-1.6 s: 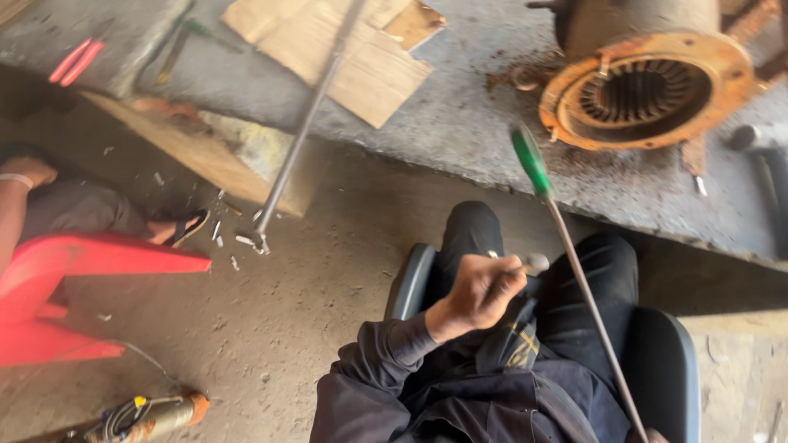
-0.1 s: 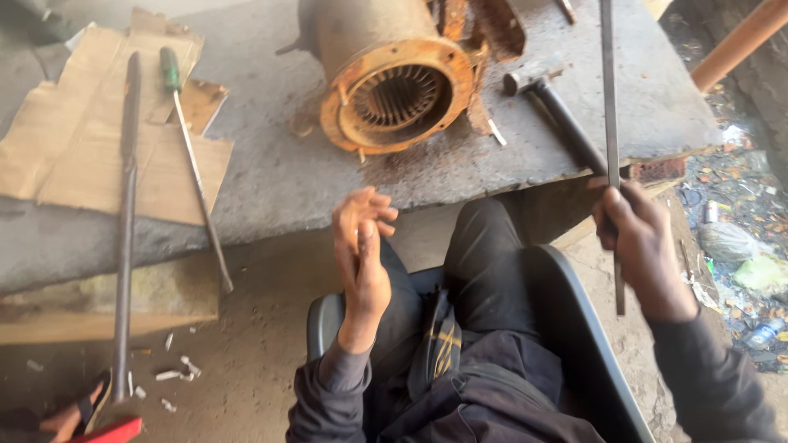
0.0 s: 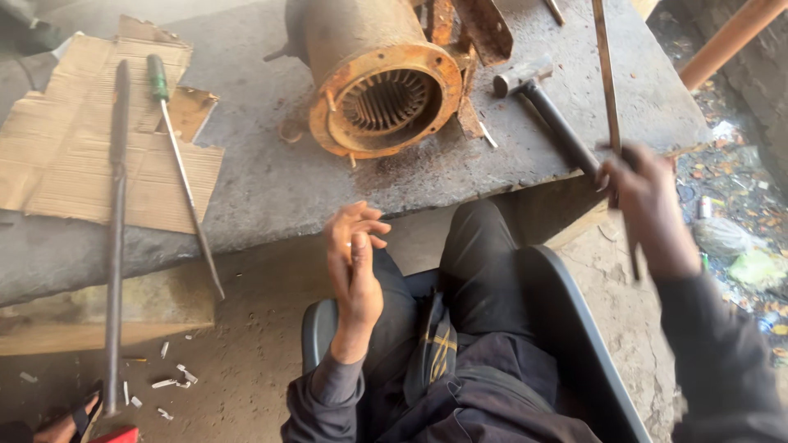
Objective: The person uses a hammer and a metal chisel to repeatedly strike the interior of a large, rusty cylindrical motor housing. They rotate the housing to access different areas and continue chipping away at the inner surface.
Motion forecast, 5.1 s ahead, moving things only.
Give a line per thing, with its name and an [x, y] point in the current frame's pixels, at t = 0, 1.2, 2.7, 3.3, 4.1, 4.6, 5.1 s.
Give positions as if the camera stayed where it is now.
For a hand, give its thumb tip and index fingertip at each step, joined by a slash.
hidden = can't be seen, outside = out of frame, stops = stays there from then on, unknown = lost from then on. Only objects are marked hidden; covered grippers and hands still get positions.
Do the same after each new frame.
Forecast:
rusty cylindrical motor housing: [373, 71] [373, 71] [330, 62] [328, 68] [271, 88] [287, 79] [281, 75]
long flat metal chisel: [612, 117] [565, 98] stops
left hand: [355, 233]/[361, 202] [278, 166]/[281, 149] [218, 46]/[246, 47] [220, 70]/[239, 64] [178, 191]/[190, 176] [160, 184]/[176, 178] [129, 177]/[152, 185]
right hand: [611, 161]/[600, 157] [560, 64]/[572, 56] [359, 85]/[371, 114] [403, 85]/[411, 110] [339, 46]/[353, 61] [358, 68]/[362, 63] [314, 35]/[327, 47]

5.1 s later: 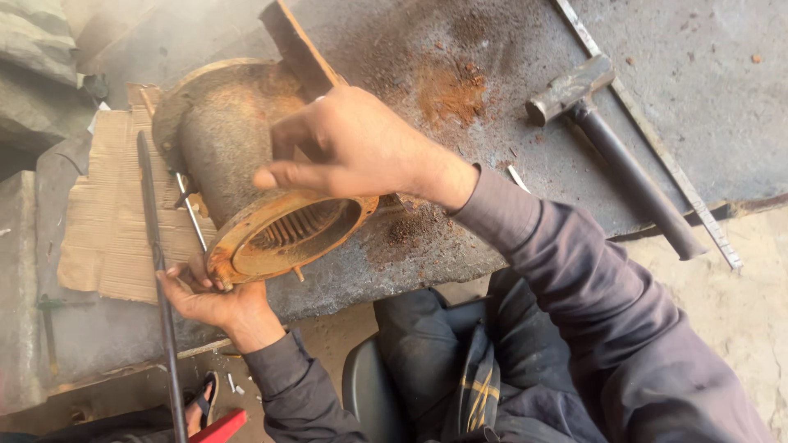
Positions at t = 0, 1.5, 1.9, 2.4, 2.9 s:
rusty cylindrical motor housing: [259, 170] [266, 168] [263, 172] [270, 155] [322, 93]
left hand: [158, 274]/[178, 278] [168, 250]/[181, 246] [151, 272]/[179, 266] [111, 265]/[142, 258] [37, 53]/[104, 37]
right hand: [257, 174]/[285, 162] [274, 177]/[306, 167] [282, 196]/[305, 179] [376, 159]/[383, 148] [453, 156]/[455, 160]

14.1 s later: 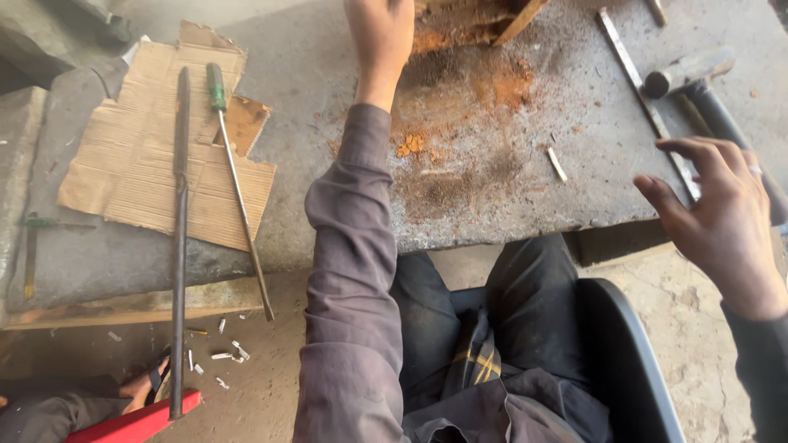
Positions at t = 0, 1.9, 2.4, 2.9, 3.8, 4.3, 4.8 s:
rusty cylindrical motor housing: [462, 18] hidden hidden [465, 11] [476, 112] stops

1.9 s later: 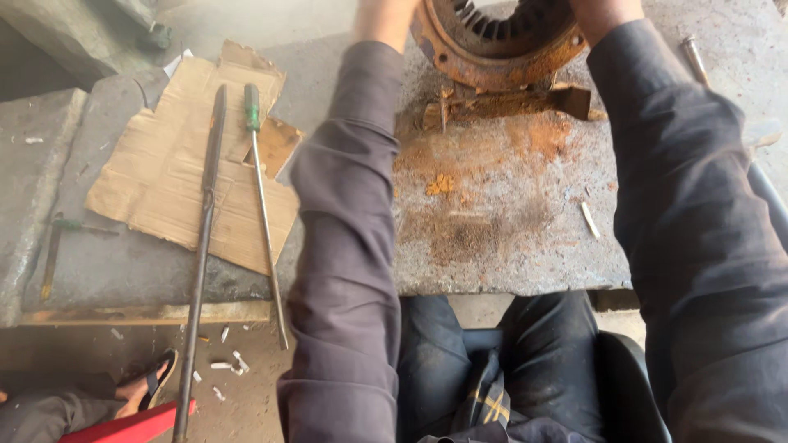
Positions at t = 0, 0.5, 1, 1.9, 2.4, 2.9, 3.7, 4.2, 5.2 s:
rusty cylindrical motor housing: hidden hidden [519, 70] [515, 134] stops

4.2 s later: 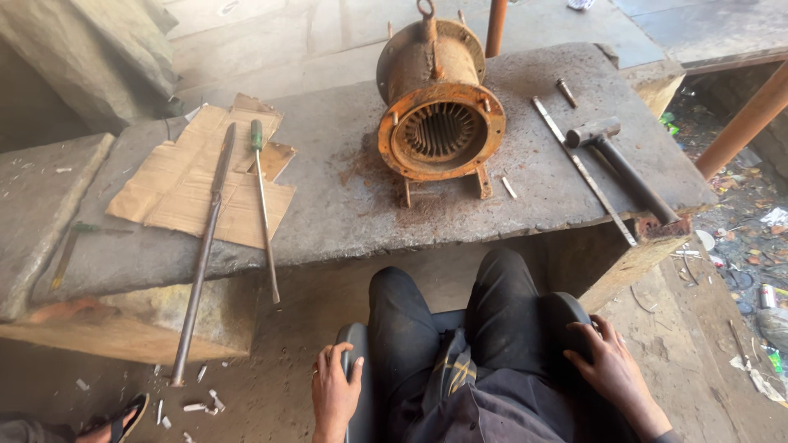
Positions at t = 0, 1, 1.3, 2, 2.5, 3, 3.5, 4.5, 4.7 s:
long flat metal chisel: [582, 170] [576, 165] [567, 169] [431, 284] [498, 291] [531, 287] [514, 217] [502, 191] [473, 187]
left hand: [361, 359]/[348, 347] [361, 363]/[346, 347] [364, 359]/[349, 350] [381, 246]/[409, 243] [516, 321]/[497, 313] outside/[597, 415] [567, 325]/[554, 295] [556, 312]/[526, 278] [510, 283]/[497, 283]
right hand: [566, 354]/[572, 324] [623, 224]/[605, 232] [599, 251]/[586, 256] [490, 355]/[483, 350] [514, 326]/[510, 313] [534, 313]/[537, 309] [518, 306]/[509, 298] [535, 338]/[536, 329] [534, 325]/[532, 319]

